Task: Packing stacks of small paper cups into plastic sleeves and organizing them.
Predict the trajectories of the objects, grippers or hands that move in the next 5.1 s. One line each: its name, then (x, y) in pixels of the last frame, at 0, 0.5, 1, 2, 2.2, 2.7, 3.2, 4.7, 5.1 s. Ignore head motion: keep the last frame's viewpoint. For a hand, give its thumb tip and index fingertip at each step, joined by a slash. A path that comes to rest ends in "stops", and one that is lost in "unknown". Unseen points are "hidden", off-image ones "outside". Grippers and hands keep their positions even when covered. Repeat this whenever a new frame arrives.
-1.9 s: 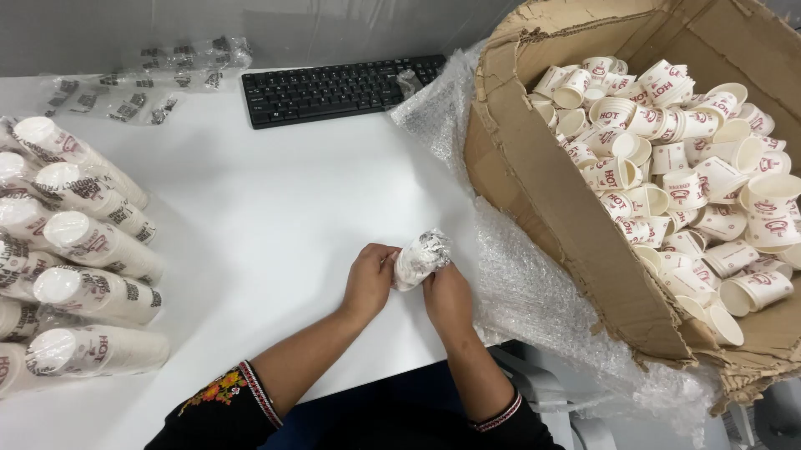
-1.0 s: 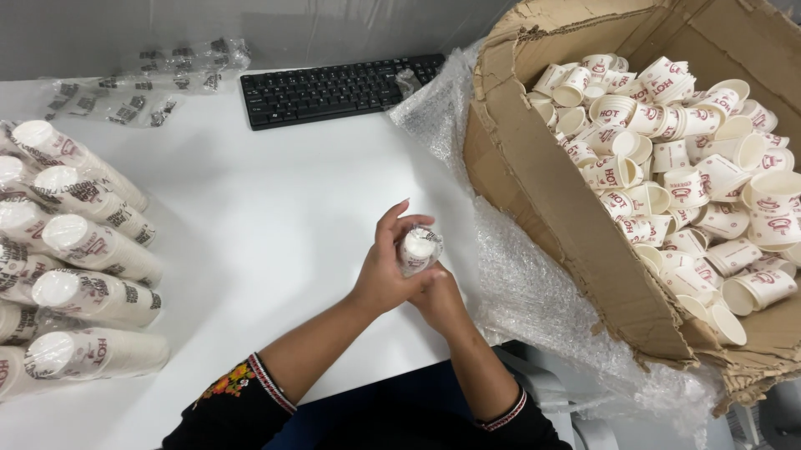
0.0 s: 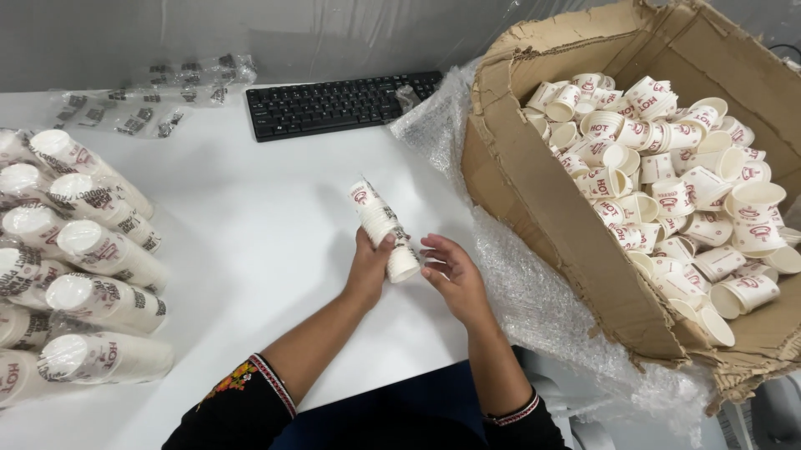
stack of paper cups in a plastic sleeve: (383, 230) (412, 215) (418, 236) (415, 257) (412, 261) (397, 315) (393, 297) (382, 340) (347, 372)
left hand: (391, 232)/(384, 224) (378, 234)/(386, 233) (404, 262)/(388, 237) (414, 255)/(411, 249) (408, 249)/(406, 233) (400, 249)/(391, 223) (400, 241)/(394, 240) (363, 258)/(360, 245) (355, 399)/(329, 375)
right hand: (423, 270)/(428, 238) (439, 221)/(445, 218) (442, 216)/(444, 211) (444, 227)/(445, 215) (445, 229)/(443, 214) (407, 264)/(404, 252) (436, 240)/(444, 222) (394, 259)/(384, 262) (330, 282)/(318, 302)

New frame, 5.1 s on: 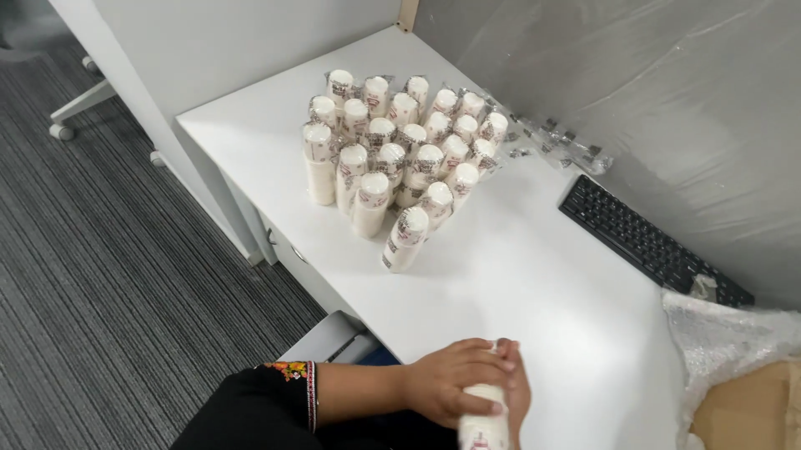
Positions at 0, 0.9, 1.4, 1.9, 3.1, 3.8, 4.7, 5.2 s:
stack of paper cups in a plastic sleeve: (483, 419) (354, 198) (346, 192) hidden hidden hidden hidden hidden
left hand: (479, 443)/(500, 409) (367, 233)/(309, 168) (362, 236)/(311, 156) (436, 391)/(446, 365) outside outside/(570, 435) outside outside/(577, 430)
right hand: (527, 353)/(503, 352) (540, 406)/(532, 395) (526, 400)/(516, 392) outside outside outside outside outside

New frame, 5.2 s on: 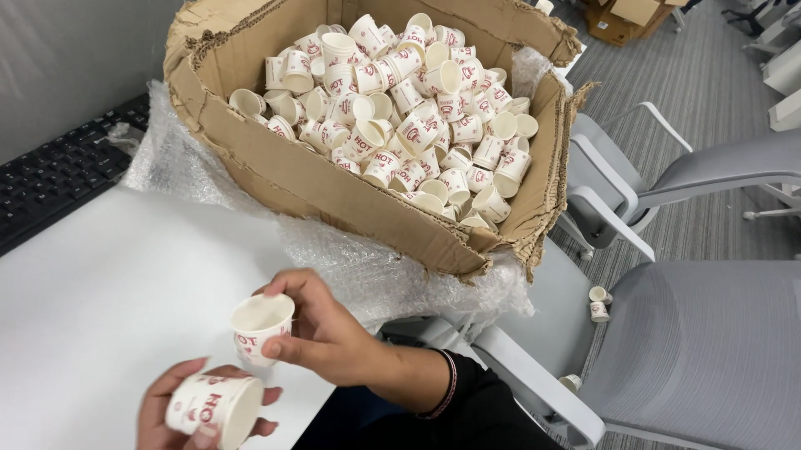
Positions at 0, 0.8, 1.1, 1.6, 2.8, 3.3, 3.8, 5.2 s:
unwrapped stack of paper cups: (254, 357) (243, 345) (241, 337) (249, 337) (265, 340) (264, 339) hidden (231, 351)
handful of white paper cups: (228, 385) (154, 358) (236, 332) hidden hidden hidden hidden hidden
white paper cup with red print: hidden hidden hidden hidden hidden (392, 118) (248, 326) hidden
left hand: (210, 415)/(202, 366) (186, 366)/(81, 352) (254, 347)/(222, 323) (266, 345)/(235, 317) (281, 360)/(254, 307) (284, 355)/(240, 303) (240, 348)/(235, 289) (279, 373)/(200, 322)
right hand: (266, 352)/(270, 316) (259, 365)/(229, 334) (256, 373)/(246, 310) (420, 199)/(423, 154) (337, 293)/(305, 264) (392, 123)/(389, 116) (299, 310)/(283, 297) (393, 275)/(382, 235)

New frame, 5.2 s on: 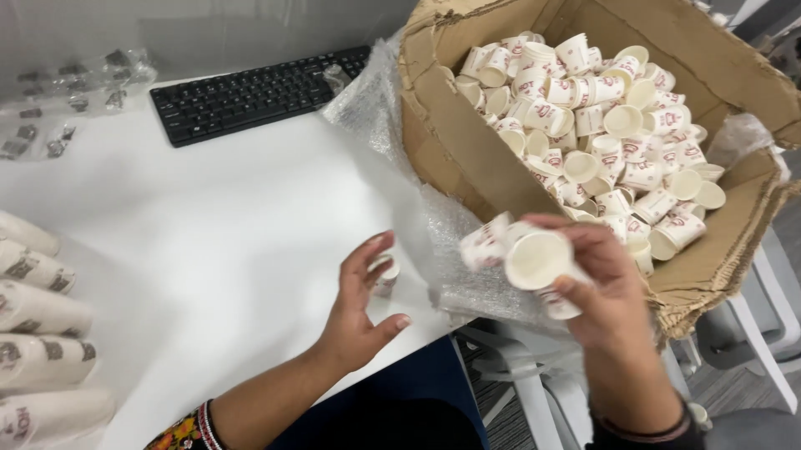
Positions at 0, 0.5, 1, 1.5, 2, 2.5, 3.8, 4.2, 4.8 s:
unwrapped stack of paper cups: (384, 275) (383, 280) (382, 283) (371, 285) (363, 287) (362, 292) (364, 286) (351, 294) (360, 286)
handful of white paper cups: (526, 260) (478, 266) (463, 275) (397, 274) (414, 295) (362, 289) hidden hidden hidden
white paper cup with red print: hidden hidden hidden hidden hidden hidden (473, 275) (358, 290) hidden
left hand: (410, 312)/(373, 240) (384, 295)/(368, 254) (393, 298)/(386, 256) (391, 302)/(378, 270) (377, 313)/(364, 273) (372, 310)/(364, 273) (379, 311)/(365, 264) (356, 309)/(353, 294) (374, 310)/(359, 275)
right hand: (557, 278)/(560, 238) (493, 271)/(498, 242) (466, 282)/(479, 256) (402, 292)/(398, 285) (410, 289)/(401, 281) (350, 306)/(351, 279) (460, 297)/(468, 256) (364, 306)/(348, 277) (615, 273)/(621, 248)

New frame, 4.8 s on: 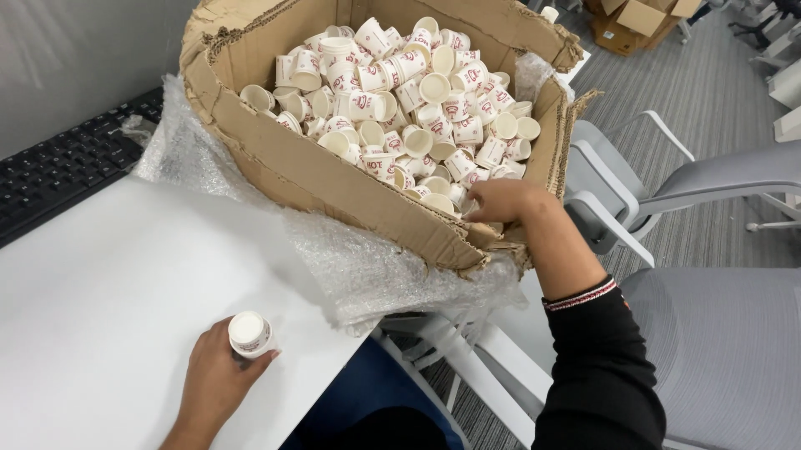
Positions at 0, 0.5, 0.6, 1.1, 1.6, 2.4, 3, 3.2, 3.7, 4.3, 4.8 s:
unwrapped stack of paper cups: (250, 336) (250, 337) (250, 336) (249, 335) (254, 333) (262, 329) (257, 323) (257, 322) (241, 339) (257, 318) (262, 316)
white paper cup with red print: hidden hidden hidden (481, 153) (261, 330) hidden hidden hidden hidden hidden hidden
white paper cup with red print: hidden hidden hidden hidden hidden hidden (393, 54) (311, 213) (231, 337) (263, 305) hidden
left hand: (276, 354)/(246, 325) (274, 355)/(245, 325) (275, 355)/(245, 324) (264, 351)/(209, 301) (274, 349)/(242, 299) (290, 337)/(260, 303) (287, 332)/(237, 295) (285, 334)/(250, 304) (283, 341)/(249, 305) (285, 341)/(245, 300) (259, 329)/(228, 291)
right hand: (479, 218)/(477, 193) (486, 219)/(473, 215) (478, 213)/(468, 211) (486, 158)/(479, 140) (328, 360)/(283, 350) (401, 90)/(388, 40) (390, 94)/(393, 67) (317, 240)/(294, 188) (261, 329)/(211, 329) (289, 269)/(226, 213) (424, 154)/(414, 134)

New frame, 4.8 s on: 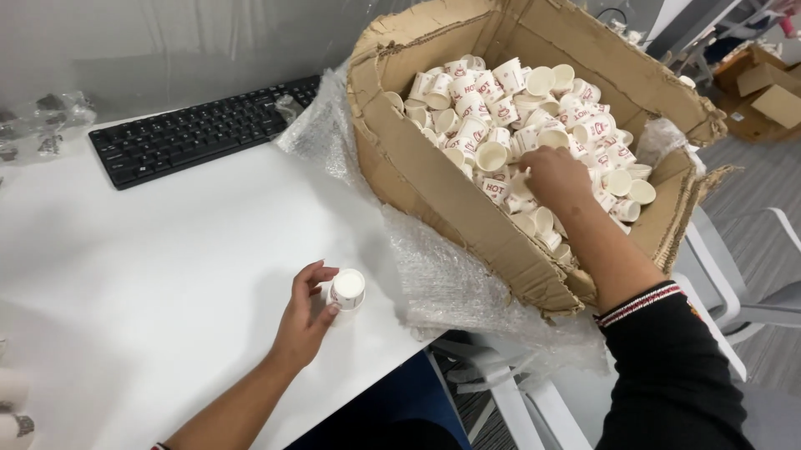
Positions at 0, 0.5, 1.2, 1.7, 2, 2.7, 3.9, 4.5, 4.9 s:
unwrapped stack of paper cups: (345, 294) (340, 297) (327, 299) (332, 302) (335, 302) (333, 305) (338, 301) stops
white paper cup with red print: hidden (506, 261) (332, 289) hidden hidden hidden hidden hidden hidden
clear printed plastic sleeve: hidden hidden hidden outside outside (145, 149) (208, 249) (236, 259) (230, 270)
white paper cup with red print: hidden hidden hidden hidden hidden hidden (542, 191) (591, 175) (623, 164)
left hand: (339, 304)/(322, 263) (355, 316)/(334, 275) (333, 327)/(322, 275) (147, 211)/(91, 192) (94, 166)/(52, 144) (159, 178)/(95, 133) (182, 247)/(163, 230) (225, 259)/(201, 243) (257, 272)/(233, 254)
right hand: (525, 190)/(520, 170) (504, 264)/(488, 232) (315, 313)/(334, 285) (319, 325)/(358, 274) (324, 324)/(356, 273) (322, 333)/(353, 275) (465, 318)/(474, 300) (549, 210)/(529, 193) (621, 174)/(642, 139)

